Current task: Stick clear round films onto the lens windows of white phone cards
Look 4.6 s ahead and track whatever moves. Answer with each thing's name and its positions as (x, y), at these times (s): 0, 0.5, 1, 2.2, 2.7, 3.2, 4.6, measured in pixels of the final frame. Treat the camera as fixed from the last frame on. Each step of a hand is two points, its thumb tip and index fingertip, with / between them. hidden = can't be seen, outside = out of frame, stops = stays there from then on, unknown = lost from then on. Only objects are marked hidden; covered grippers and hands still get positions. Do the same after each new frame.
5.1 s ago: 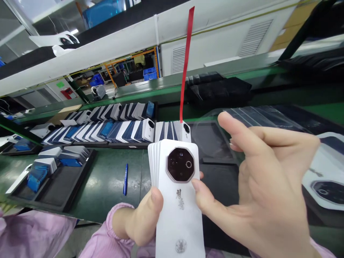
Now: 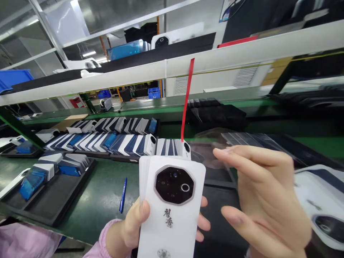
stack of white phone cards: (170, 215) (171, 215) (171, 214) (167, 213) (167, 213) (166, 196) (164, 192)
clear round film: (213, 147) (211, 148) (197, 156) hidden (223, 166) (214, 141) (215, 121)
left hand: (144, 199)/(196, 203) (148, 200)/(198, 202) (146, 199)/(194, 197) (143, 192)/(195, 203) (144, 191)/(192, 202) (151, 181)/(187, 180) (150, 174)/(185, 173)
right hand: (222, 201)/(226, 151) (220, 204)/(221, 151) (200, 218)/(190, 169) unknown

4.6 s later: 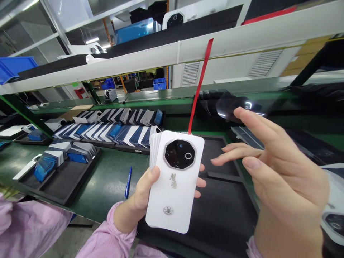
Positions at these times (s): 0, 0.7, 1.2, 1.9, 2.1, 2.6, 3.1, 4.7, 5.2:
stack of white phone cards: (174, 181) (177, 181) (178, 185) (178, 188) (177, 190) (179, 186) (182, 186) (182, 188) (176, 179)
clear round film: (236, 109) (221, 136) (252, 170) (307, 179) (295, 159) (284, 171) (228, 167) (190, 162) (182, 150)
left hand: (160, 163)/(196, 164) (162, 163)/(194, 164) (161, 167)/(197, 169) (159, 167)/(198, 173) (157, 168)/(198, 174) (164, 167)/(201, 170) (166, 168)/(200, 170) (166, 172)/(197, 173) (167, 158)/(191, 163)
right hand: (243, 155)/(253, 118) (237, 167)/(232, 154) (259, 165)/(296, 150) (330, 162)/outside (306, 156)/(339, 132) (311, 165)/(309, 172) (236, 158)/(261, 145) (224, 180)/(216, 177) (192, 129)/(192, 127)

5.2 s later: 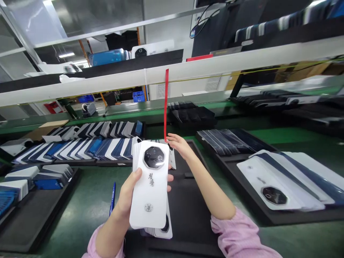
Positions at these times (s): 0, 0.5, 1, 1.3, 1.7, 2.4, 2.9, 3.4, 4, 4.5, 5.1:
stack of white phone cards: (150, 183) (147, 184) (148, 187) (149, 186) (174, 194) (189, 214) stops
clear round film: (154, 157) (151, 157) (153, 159) (154, 159) (172, 170) (192, 198) (195, 199) stops
long red tape strip: (166, 105) (168, 105) (168, 105) (168, 105) (167, 105) (167, 105) (166, 102) (165, 97) (167, 97) (165, 96) (168, 99)
left hand: (143, 166)/(165, 167) (140, 166)/(162, 166) (142, 168)/(164, 169) (141, 168)/(164, 169) (173, 193)/(184, 177) (188, 214)/(175, 182) (172, 139)/(175, 139) (177, 133)/(180, 136) (174, 133)/(177, 135) (175, 133)/(176, 136) (174, 142)/(177, 145)
right hand: (167, 138)/(167, 135) (168, 137)/(166, 138) (171, 137)/(168, 137) (172, 136)/(170, 137) (174, 136)/(173, 137) (173, 135)/(171, 136) (171, 136)/(171, 136) (173, 135)/(174, 137) (182, 131)/(179, 133) (184, 130)/(180, 132) (185, 130)/(181, 131)

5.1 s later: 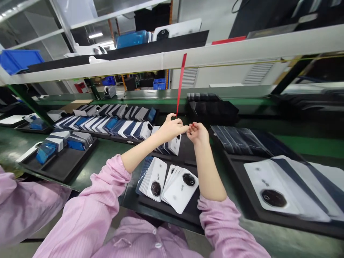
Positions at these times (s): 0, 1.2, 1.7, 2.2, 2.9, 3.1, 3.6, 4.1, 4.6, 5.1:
stack of white phone cards: (180, 188) (180, 188) (182, 189) (187, 190) (158, 147) (157, 147) (161, 141) (162, 142) (162, 142) (150, 152)
clear round film: (189, 179) (189, 179) (192, 181) (182, 166) (163, 136) (161, 139) hidden hidden hidden (155, 137)
small red tape piece: (191, 125) (194, 121) (196, 121) (194, 120) (185, 112) (186, 112) (185, 114) (185, 115) (182, 116) (188, 136)
left hand: (180, 128)/(183, 132) (176, 150)/(176, 155) (188, 192)/(178, 166) (196, 195)/(194, 180) (165, 151)/(171, 144) (165, 152)/(168, 141) (161, 155)/(165, 137) (158, 156)/(165, 139) (160, 156)/(166, 140) (155, 156)/(167, 149)
right hand: (196, 120)/(192, 121) (199, 118)/(195, 119) (200, 117)/(197, 119) (196, 116)/(196, 119) (172, 130)/(170, 128) (168, 132)/(170, 134) (169, 136)/(172, 141) (170, 137)/(173, 143) (172, 136)/(173, 144) (171, 142)/(169, 148)

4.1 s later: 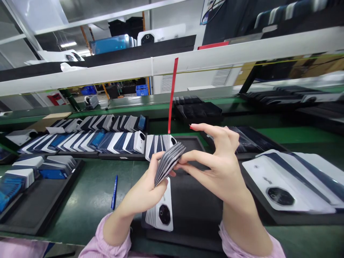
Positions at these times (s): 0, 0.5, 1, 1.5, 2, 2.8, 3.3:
stack of white phone cards: (168, 163) (168, 164) (160, 187) (160, 188) (163, 188) (159, 177) (159, 180)
clear round film: hidden hidden (165, 165) (166, 169) (167, 168) (163, 158) (166, 159)
small red tape piece: (191, 127) (187, 129) (209, 159) (202, 159) (201, 152) (182, 139) (181, 139)
left hand: (164, 180)/(170, 157) (167, 180)/(170, 157) (166, 188)/(179, 175) (166, 194)/(180, 180) (164, 183)/(178, 178) (148, 157)/(173, 162) (145, 155)/(177, 164)
right hand: (178, 156)/(182, 163) (181, 155)/(183, 165) (186, 166)/(186, 177) (182, 169)/(185, 181) (180, 168)/(185, 174) (177, 162)/(180, 169) (176, 159)/(179, 166)

